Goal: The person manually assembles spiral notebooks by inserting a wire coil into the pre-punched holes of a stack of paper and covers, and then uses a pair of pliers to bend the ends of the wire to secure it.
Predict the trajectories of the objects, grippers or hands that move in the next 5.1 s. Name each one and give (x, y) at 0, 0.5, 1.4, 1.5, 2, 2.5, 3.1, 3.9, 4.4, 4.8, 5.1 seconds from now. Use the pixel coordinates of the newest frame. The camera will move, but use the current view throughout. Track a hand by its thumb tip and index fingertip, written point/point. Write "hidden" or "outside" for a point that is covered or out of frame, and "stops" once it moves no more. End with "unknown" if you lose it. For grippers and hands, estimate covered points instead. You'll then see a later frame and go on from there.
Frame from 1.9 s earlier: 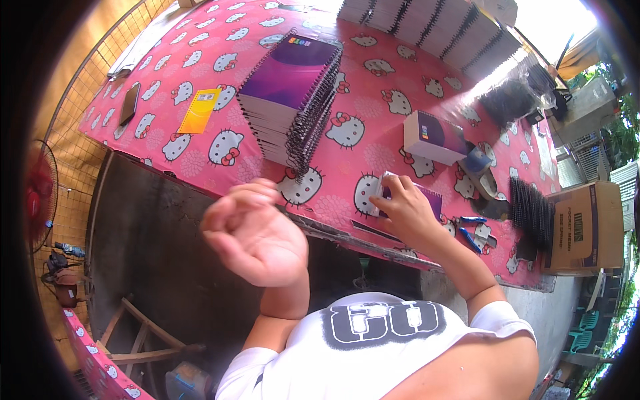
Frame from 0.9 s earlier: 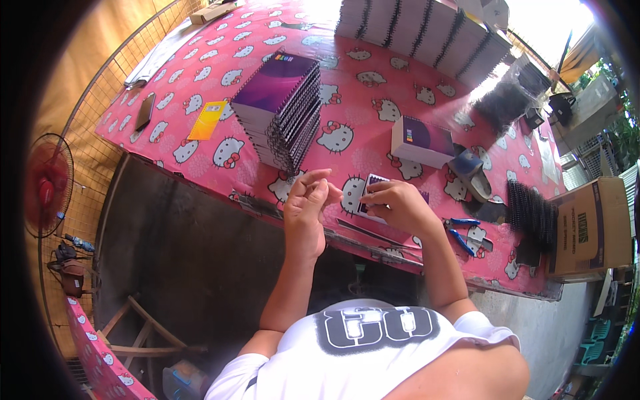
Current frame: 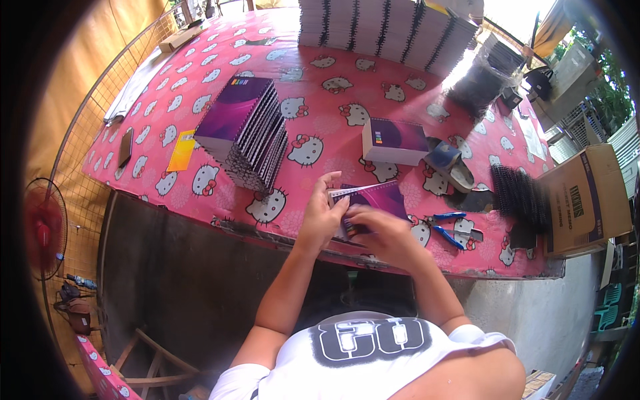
blue and grey slipper: (449, 165) (449, 165) (449, 165) (449, 165) (458, 161) (455, 172) (455, 172) (455, 172) (455, 172) (445, 166) (437, 201)
black spiral coil: hidden hidden hidden hidden hidden hidden (417, 202) (413, 206) (407, 207) (420, 219) (411, 215)
left hand: (349, 197)/(342, 174) (356, 206)/(357, 181) (376, 205)/(373, 199) (375, 204)/(373, 198) (376, 203)/(375, 196) (382, 201)/(379, 195) (381, 209)/(377, 198) (384, 206)/(379, 199) (378, 210)/(379, 197) (387, 214)/(389, 198) (392, 215)/(382, 201)
right hand: (359, 237)/(357, 218) (380, 211)/(392, 196) (514, 166)/(535, 180) (499, 169)/(525, 177) (471, 176)/(483, 180) (499, 173)/(499, 169) (415, 206)/(417, 197) (405, 213)/(402, 206) (393, 205)/(402, 199) (448, 190)/(463, 177) (441, 196)/(439, 180)

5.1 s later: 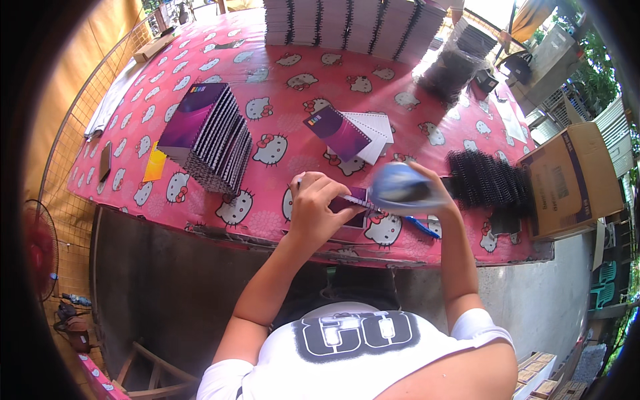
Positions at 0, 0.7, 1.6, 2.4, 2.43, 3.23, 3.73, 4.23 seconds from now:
blue and grey slipper: (405, 190) (387, 168) (387, 180) (387, 180) (387, 180) (402, 174) (407, 171) (424, 150)
purple notebook: (345, 201) (345, 199) (345, 204) (344, 203) (344, 204) (356, 206) stops
black spiral coil: (378, 207) (391, 207) (364, 203) (364, 203) (364, 204) (373, 208) (371, 202) (360, 194)
left hand: (358, 208)/(346, 194) (354, 204)/(337, 191) (350, 208)/(334, 195) (352, 209)/(335, 196) (352, 210)/(335, 196) (357, 211)/(343, 198) (358, 206)/(342, 187) (328, 202)/(324, 181)
right hand: (410, 185)/(407, 168) (397, 190)/(399, 172) (367, 209)/(375, 195) (364, 211)/(372, 201) (363, 211)/(371, 201) (417, 200)/(424, 177) (394, 191)/(391, 174) (407, 169)/(411, 149)

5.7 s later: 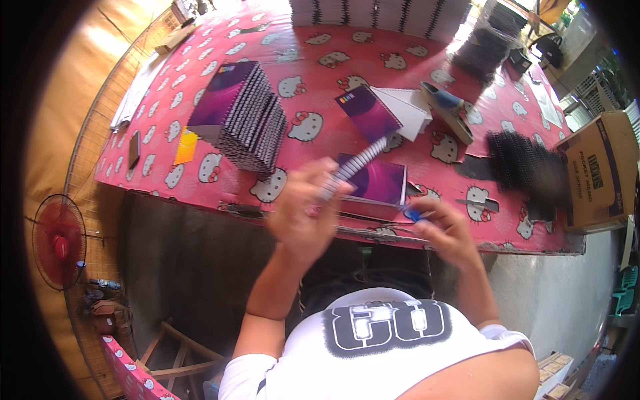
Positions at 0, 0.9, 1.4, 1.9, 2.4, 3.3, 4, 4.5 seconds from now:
blue-handled pliers: (412, 214) (469, 204) stops
purple notebook: (350, 170) (220, 89) stops
stack of unbound purple notebooks: (370, 186) (370, 186) (369, 181) (372, 180) (369, 179) (404, 106) stops
stack of unbound purple notebooks: (378, 113) (378, 113) (392, 104) (404, 108) (404, 108) (404, 108) (413, 112) (414, 115)
black spiral coil: (352, 166) (238, 90) hidden hidden hidden hidden hidden hidden
left hand: (332, 181)/(319, 184) (348, 156)/(333, 143) (344, 170)/(335, 162) (348, 166)/(334, 159) (356, 170)/(356, 166) (387, 97)/(380, 88) (387, 95)/(381, 100) (393, 100)/(388, 103)
right hand: (419, 226)/(414, 211) (372, 133)/(388, 111) (402, 130)/(409, 112) (456, 131)/(465, 128) (385, 196)/(406, 179) (413, 122)/(428, 119) (409, 95)/(425, 103) (411, 90)/(411, 108)

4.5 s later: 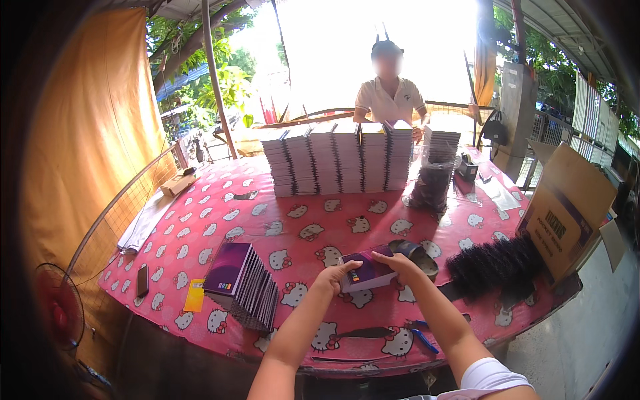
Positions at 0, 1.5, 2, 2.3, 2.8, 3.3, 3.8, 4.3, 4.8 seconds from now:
stack of unbound purple notebooks: (366, 268) (356, 315) (364, 329) (347, 330) (356, 331) stops
left hand: (360, 262)/(358, 264) (355, 342)/(323, 299) (358, 325)/(328, 311) (346, 317)/(330, 316) (286, 322)/(285, 313) (265, 331)/(268, 321) (270, 332)/(272, 321) (316, 312)/(311, 299) (335, 332)/(330, 309)
right hand: (372, 251)/(377, 264) (364, 342)/(384, 294) (380, 321)/(388, 313) (356, 341)/(359, 322) (330, 351)/(323, 342) (332, 346)/(322, 342) (334, 343)/(324, 338) (341, 341)/(331, 328) (357, 328)/(364, 314)

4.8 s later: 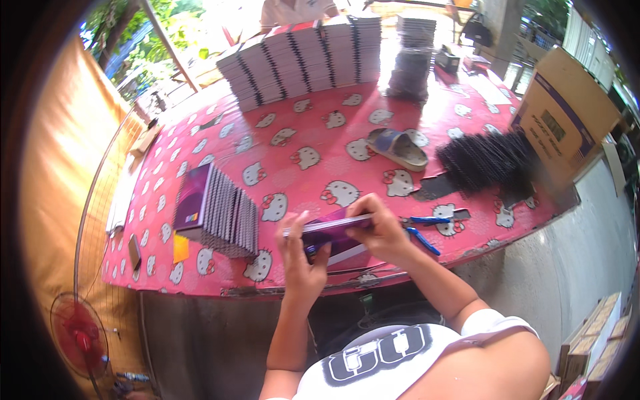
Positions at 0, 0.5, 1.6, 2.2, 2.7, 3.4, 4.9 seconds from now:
blue and grey slipper: (397, 149) (397, 149) (397, 149) (397, 149) (397, 149) (401, 143) (352, 166)
black spiral coil: hidden hidden (387, 217) (372, 219) (364, 222) (382, 216) (340, 213)
left hand: (321, 242)/(308, 215) (343, 221)/(338, 214) (354, 228)/(344, 221) (355, 233)/(347, 221) (353, 232)/(346, 221) (356, 223)/(343, 208) (312, 231)/(302, 215)
right hand: (345, 233)/(350, 215) (445, 158)/(454, 155) (383, 222)/(379, 215) (365, 228)/(371, 215) (363, 226)/(369, 219) (405, 164)/(413, 148) (383, 178)/(373, 158)

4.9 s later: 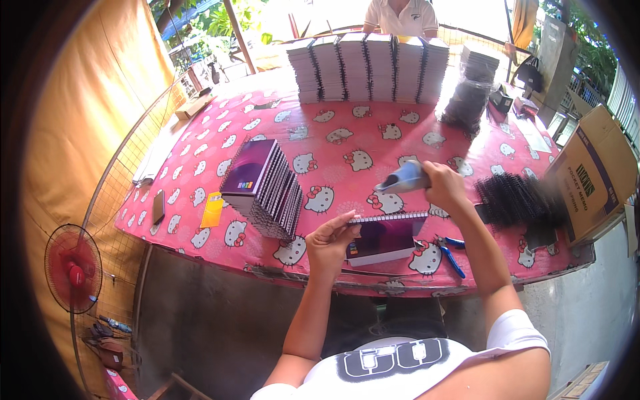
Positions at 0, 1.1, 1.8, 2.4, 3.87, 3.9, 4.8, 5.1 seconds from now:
blue and grey slipper: (405, 178) (418, 198) stops
blue-handled pliers: (449, 251) (418, 263) (466, 250) stops
purple notebook: (388, 229) (389, 225) (329, 194) (249, 168) stops
purple notebook: hidden hidden (379, 235) (379, 235) (373, 232) (373, 232) (384, 229) (390, 225)
black spiral coil: (390, 217) (405, 228) (328, 201) (269, 181) (266, 169) stops
left hand: (359, 228)/(353, 211) (392, 255)/(392, 247) (312, 221)/(283, 204) (215, 182)/(231, 178) (321, 233)/(319, 221) (321, 233)/(319, 221) (367, 236)/(354, 209) (399, 228)/(392, 216)
right hand: (427, 196)/(423, 176) (417, 277)/(414, 264) (353, 190)/(332, 164) (279, 146)/(281, 127) (368, 253)/(356, 248) (369, 252)/(356, 247) (394, 234)/(404, 220) (401, 238)/(408, 223)

